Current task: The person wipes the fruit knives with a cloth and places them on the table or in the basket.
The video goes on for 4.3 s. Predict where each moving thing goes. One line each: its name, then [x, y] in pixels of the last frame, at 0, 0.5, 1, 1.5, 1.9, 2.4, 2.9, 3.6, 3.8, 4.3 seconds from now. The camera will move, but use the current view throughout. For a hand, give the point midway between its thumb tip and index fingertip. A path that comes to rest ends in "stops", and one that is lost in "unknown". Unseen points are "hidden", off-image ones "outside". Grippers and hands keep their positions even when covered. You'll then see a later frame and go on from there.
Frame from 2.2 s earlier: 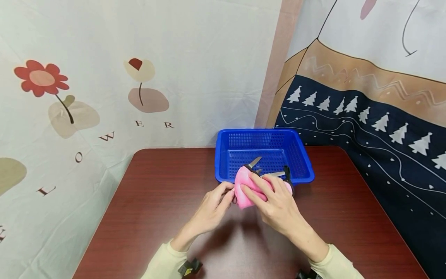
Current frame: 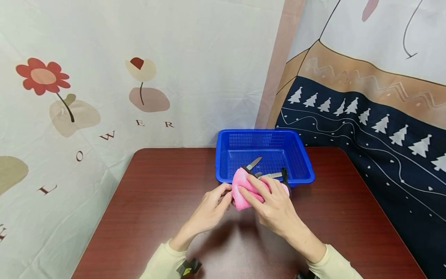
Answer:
pink cloth: [247, 188] [256, 181] [267, 175] [273, 172] [255, 183] [248, 188] [261, 180] [273, 171] [276, 169] [253, 184]
right hand: [241, 193] [248, 186] [259, 180] [266, 177] [249, 188] [242, 193] [253, 184] [267, 176] [269, 174] [248, 188]

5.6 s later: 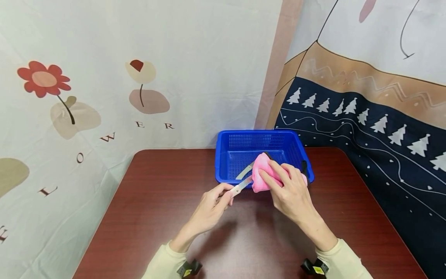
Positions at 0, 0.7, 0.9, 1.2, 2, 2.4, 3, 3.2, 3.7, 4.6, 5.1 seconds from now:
white-handled fruit knife: [240, 186] [241, 186] [240, 185] [238, 185] [235, 190] [238, 188] [239, 187] [238, 187] [236, 185] [241, 159] [241, 149]
pink cloth: [266, 173] [273, 167] [276, 166] [263, 174] [252, 182] [257, 179] [265, 174] [267, 173] [274, 176] [292, 196] [290, 202]
left hand: [227, 196] [227, 195] [226, 194] [226, 193] [228, 194] [227, 195] [225, 196] [225, 196] [224, 192] [230, 163] [231, 152]
right hand: [258, 178] [267, 172] [269, 172] [257, 179] [247, 186] [250, 184] [257, 179] [258, 179] [267, 181] [284, 193] [283, 200]

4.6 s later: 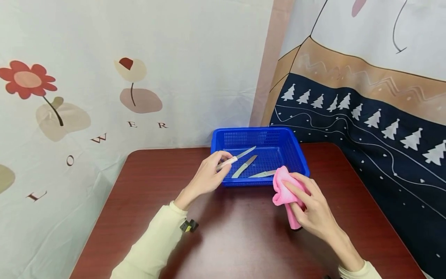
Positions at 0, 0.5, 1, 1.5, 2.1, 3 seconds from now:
white-handled fruit knife: [236, 158] [236, 147] [240, 142] [236, 158] stops
pink cloth: [288, 194] [286, 200] [286, 201] [289, 203] [318, 203] [342, 201]
left hand: [225, 162] [226, 151] [229, 144] [227, 145] [223, 158] [199, 180]
right hand: [280, 191] [279, 198] [279, 201] [282, 201] [312, 201] [334, 196]

